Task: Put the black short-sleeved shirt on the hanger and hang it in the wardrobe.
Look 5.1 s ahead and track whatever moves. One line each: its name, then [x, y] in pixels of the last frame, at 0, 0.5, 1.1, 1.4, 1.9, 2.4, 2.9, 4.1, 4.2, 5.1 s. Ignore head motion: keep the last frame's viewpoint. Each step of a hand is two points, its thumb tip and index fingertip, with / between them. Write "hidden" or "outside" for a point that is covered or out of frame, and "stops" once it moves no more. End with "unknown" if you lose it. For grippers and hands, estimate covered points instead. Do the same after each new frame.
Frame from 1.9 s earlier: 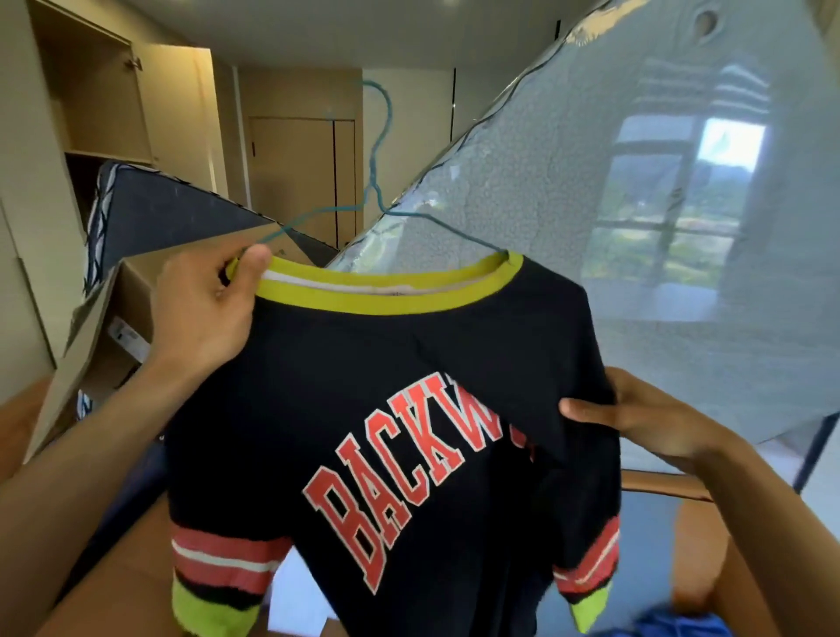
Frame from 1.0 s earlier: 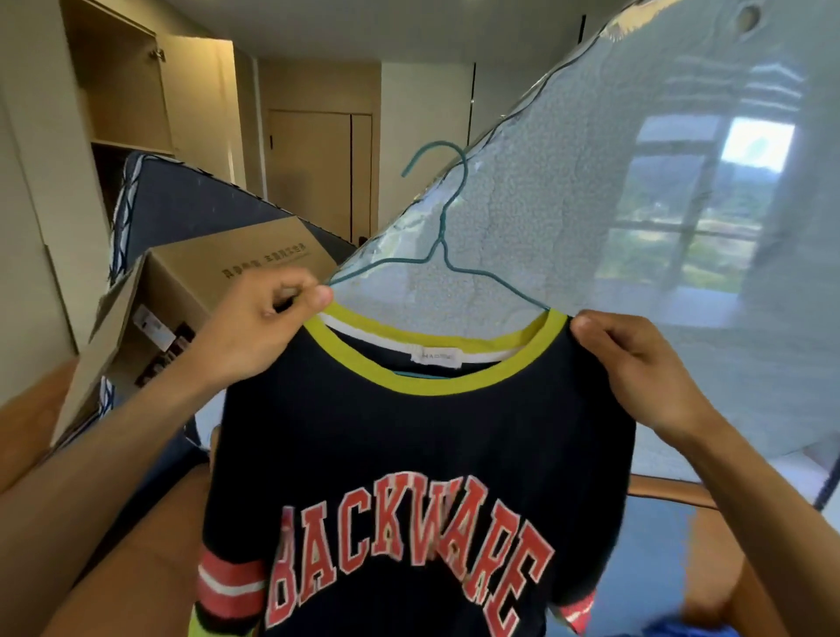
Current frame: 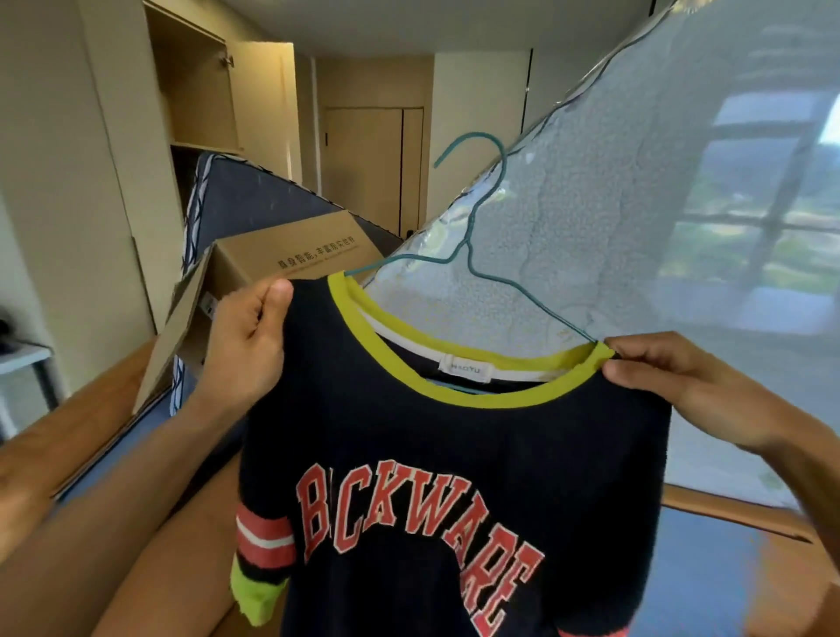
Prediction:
black short-sleeved shirt: [446, 486] [417, 563] outside hidden hidden outside outside outside outside [173, 243]
teal wire hanger: [467, 252] [328, 238] hidden hidden hidden hidden outside outside outside [160, 187]
left hand: [283, 276]/[286, 323] [45, 408]/[74, 435] unknown
right hand: [606, 360]/[600, 388] [549, 323]/[563, 356] outside unknown

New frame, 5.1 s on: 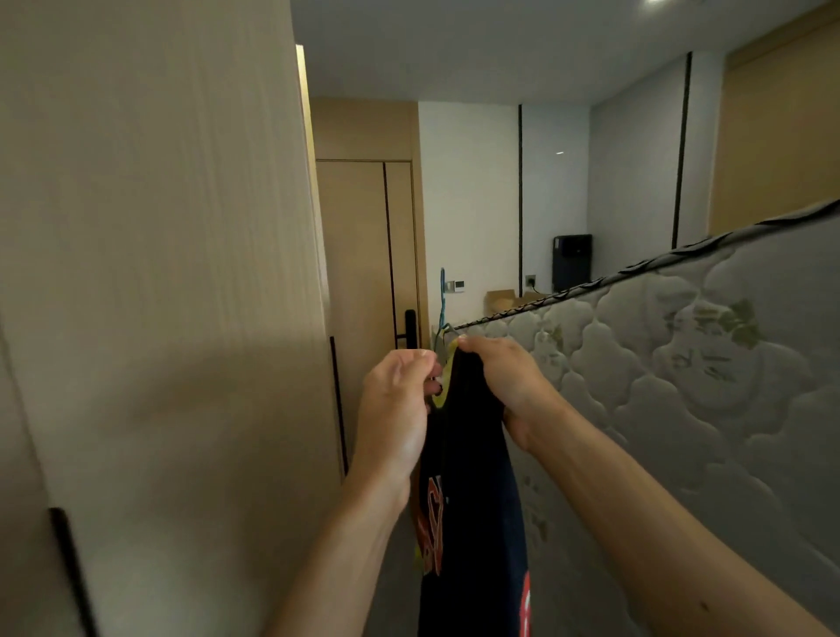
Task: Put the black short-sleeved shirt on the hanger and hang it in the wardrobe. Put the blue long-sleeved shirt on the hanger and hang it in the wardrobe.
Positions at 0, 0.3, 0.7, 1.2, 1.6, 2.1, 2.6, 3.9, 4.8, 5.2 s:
black short-sleeved shirt: [472, 506] [452, 435] [446, 390] [402, 357] [350, 345] [254, 337] [163, 325] [204, 340] hidden hidden
teal wire hanger: [444, 326] [413, 308] [403, 298] [375, 295] [319, 285] [223, 274] [120, 254] [168, 277] hidden hidden
left hand: [426, 352]/[447, 359] [401, 322]/[415, 326] [406, 315]/[415, 318] [367, 303]/[374, 305] [311, 298]/[320, 302] [228, 290]/[235, 297] [181, 279]/[186, 286] [194, 325]/[194, 328] [439, 401]/[427, 406] [497, 461]/[484, 470]
right hand: [460, 336]/[445, 357] [435, 322]/[426, 333] [423, 313]/[419, 324] [395, 303]/[391, 309] [345, 290]/[337, 293] [242, 277]/[237, 281] [134, 254]/[123, 258] [171, 315]/[180, 323] [405, 415]/[407, 418] [448, 492]/[453, 495]

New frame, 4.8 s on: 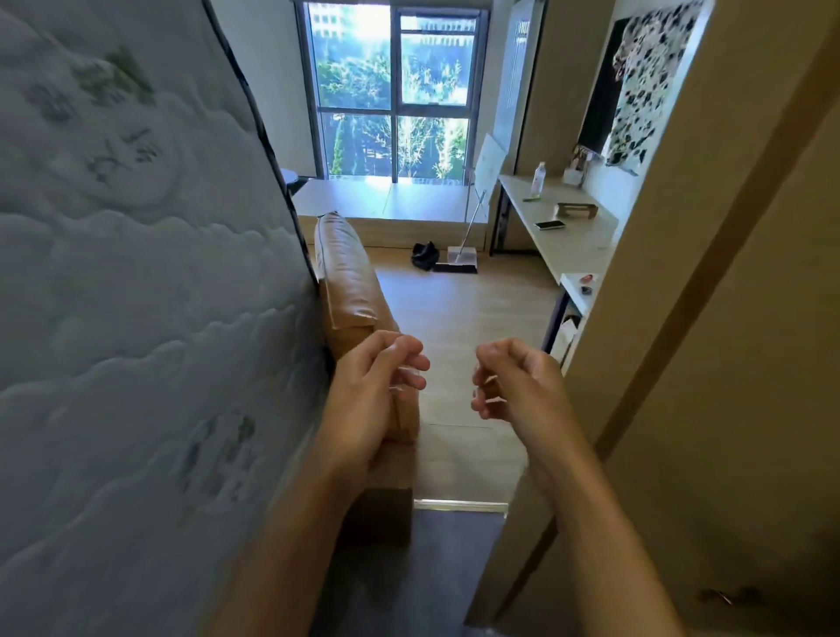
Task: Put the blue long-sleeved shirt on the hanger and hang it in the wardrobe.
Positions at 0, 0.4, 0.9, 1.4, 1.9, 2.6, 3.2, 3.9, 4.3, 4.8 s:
left hand: [404, 337]/[428, 351] [371, 297]/[390, 306] [393, 260]/[406, 263] [412, 211]/[421, 225] [438, 213]/[443, 223] [464, 175]/[471, 177] [431, 146]/[436, 148] [365, 132]/[370, 132] [317, 126]/[322, 128] [253, 128]/[255, 131]
right hand: [480, 346]/[473, 366] [444, 293]/[437, 302] [440, 255]/[434, 265] [439, 221]/[433, 229] [447, 217]/[446, 220] [476, 181]/[475, 185] [440, 149]/[439, 153] [369, 132]/[369, 135] [322, 129]/[323, 131] [250, 137]/[253, 139]

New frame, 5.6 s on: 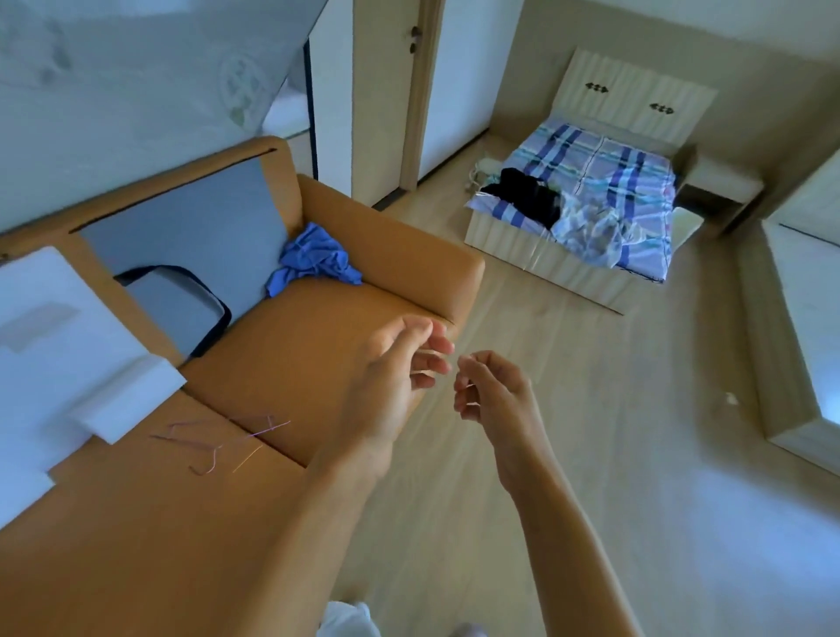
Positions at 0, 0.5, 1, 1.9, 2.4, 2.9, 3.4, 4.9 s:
blue long-sleeved shirt: [312, 259] [312, 259] [312, 259] [312, 259] [318, 258] [350, 187] [282, 50] outside
left hand: [420, 322]/[449, 337] [446, 204]/[464, 207] [372, 166]/[386, 164] [332, 257]/[337, 259] [337, 272]/[341, 269] [340, 150]/[286, 146] outside/[275, 7] outside
right hand: [463, 358]/[452, 376] [470, 219]/[469, 232] [384, 188]/[389, 204] [337, 264]/[332, 257] [324, 264]/[322, 263] [314, 135]/[307, 119] outside outside

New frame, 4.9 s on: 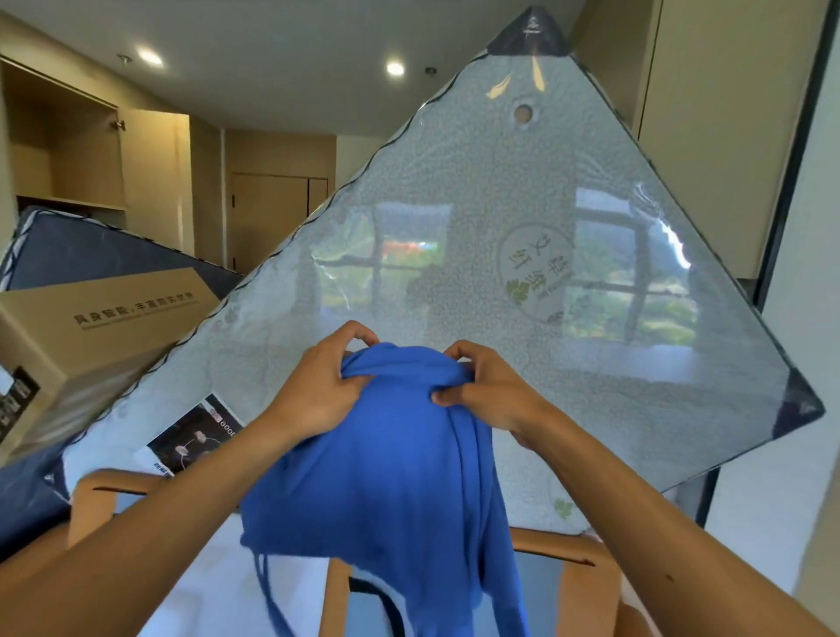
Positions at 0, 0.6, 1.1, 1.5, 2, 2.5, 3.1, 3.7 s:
blue long-sleeved shirt: [394, 473] [399, 482] [397, 489] [446, 521] [508, 620] [423, 553] [475, 541] [403, 611]
left hand: [375, 370]/[382, 351] [369, 349]/[337, 353] [365, 333]/[376, 339] [405, 445]/[406, 404] [443, 536]/[446, 537] [460, 380]/[451, 394] [399, 519]/[408, 451] [442, 415]/[420, 409]
right hand: [434, 399]/[441, 377] [446, 379]/[450, 351] [455, 338]/[458, 367] [457, 333]/[430, 344] [547, 345]/[512, 357] [466, 452]/[439, 441] [470, 364]/[450, 374] [444, 454]/[427, 394]

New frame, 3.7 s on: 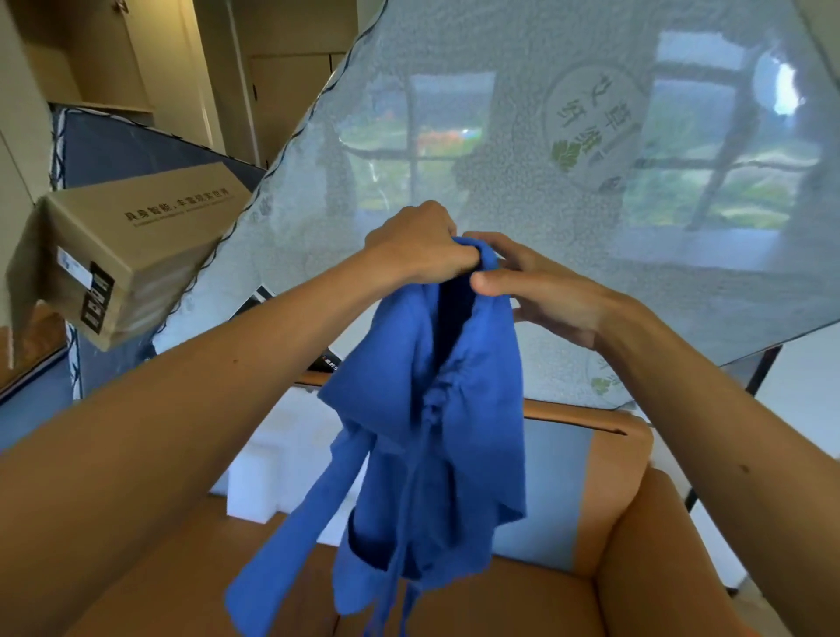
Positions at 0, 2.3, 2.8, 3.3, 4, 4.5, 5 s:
blue long-sleeved shirt: [427, 427] [344, 454] [443, 448] [428, 453] [446, 406] stops
left hand: [466, 263]/[443, 258] [268, 300]/[292, 270] [361, 319]/[378, 309] [387, 284]/[405, 274] [362, 231]/[346, 248] [261, 276]/[283, 265] [336, 254]/[351, 259]
right hand: [466, 295]/[452, 247] [388, 320]/[375, 329] [410, 282]/[409, 302] [535, 297]/[511, 292] [503, 311]/[516, 323] [553, 277]/[534, 277] [534, 282]/[531, 296]

